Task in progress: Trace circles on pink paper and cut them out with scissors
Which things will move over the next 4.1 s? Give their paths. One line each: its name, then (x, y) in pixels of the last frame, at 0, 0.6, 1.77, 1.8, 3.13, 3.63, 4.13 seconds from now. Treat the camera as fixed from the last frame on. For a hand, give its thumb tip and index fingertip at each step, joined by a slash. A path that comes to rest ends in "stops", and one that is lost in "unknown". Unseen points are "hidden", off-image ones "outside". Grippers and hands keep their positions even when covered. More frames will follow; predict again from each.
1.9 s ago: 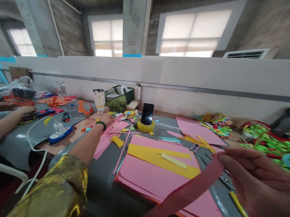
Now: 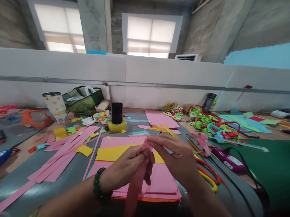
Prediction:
wide pink paper strip: (138, 178) (144, 156) (131, 151) (131, 151) (134, 148) (147, 159) (145, 172)
left hand: (154, 149)/(154, 164) (149, 156)/(152, 165) (133, 144)/(142, 148) (131, 141)/(142, 148) (141, 154)/(139, 161) (144, 163)/(149, 181) (145, 172)/(146, 192)
right hand: (153, 144)/(146, 141) (163, 109)/(164, 106) (137, 168)/(131, 169) (137, 168)/(131, 169) (140, 166)/(144, 144) (143, 157)/(144, 147) (147, 164)/(148, 162)

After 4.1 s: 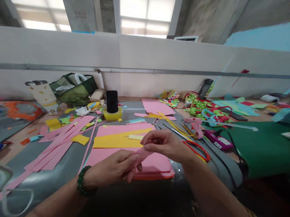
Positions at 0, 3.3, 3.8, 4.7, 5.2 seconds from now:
wide pink paper strip: (141, 155) (126, 139) (137, 153) (131, 158) (129, 154)
red and yellow scissors: (189, 145) (181, 142) (184, 146) stops
left hand: (141, 155)/(142, 173) (127, 136)/(133, 145) (140, 148)/(147, 155) (135, 141)/(135, 149) (139, 144)/(134, 152)
right hand: (143, 148)/(144, 146) (179, 141)/(178, 136) (142, 134)/(144, 124) (135, 159)/(130, 164) (135, 170)/(127, 169)

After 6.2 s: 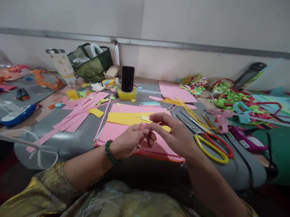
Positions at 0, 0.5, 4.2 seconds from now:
wide pink paper strip: (145, 128) (152, 132) hidden
red and yellow scissors: (204, 138) (204, 138) (194, 130)
left hand: (153, 129)/(154, 136) (159, 135)/(156, 147) (94, 100)/(95, 102)
right hand: (151, 125)/(150, 119) (155, 128)/(155, 120) (199, 138)/(192, 136)

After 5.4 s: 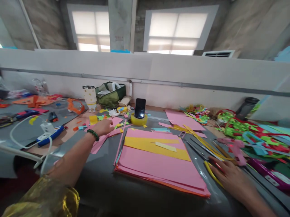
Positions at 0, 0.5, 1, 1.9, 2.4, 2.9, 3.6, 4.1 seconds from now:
thin pink paper offcut: (120, 142) (114, 148) (118, 101) hidden hidden hidden hidden hidden
thin yellow paper strips: (198, 139) (198, 139) (198, 139) (198, 139) (196, 137) (222, 146) (223, 154) (224, 160)
red and yellow scissors: hidden (207, 161) (214, 166) stops
left hand: (115, 128)/(114, 125) (129, 126)/(127, 124) (120, 98)/(124, 98) (157, 132)/(155, 132) (159, 134)/(157, 135) (160, 135)/(158, 137) (162, 138)/(159, 141) (162, 137)/(159, 140)

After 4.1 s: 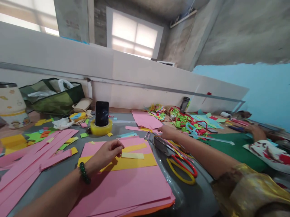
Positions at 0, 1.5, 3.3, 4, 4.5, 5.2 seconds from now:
loose pink paper sheet: (146, 120) (142, 134) (121, 162) stops
round clear lid with red pattern: hidden hidden hidden hidden (135, 125) (85, 185)
left hand: (126, 146)/(123, 150) (121, 150)/(129, 130) unknown
right hand: (158, 133)/(157, 131) (166, 152)/(172, 151) (153, 121)/(155, 119) (137, 131)/(139, 130) (132, 129)/(135, 129) (85, 196)/(82, 178)

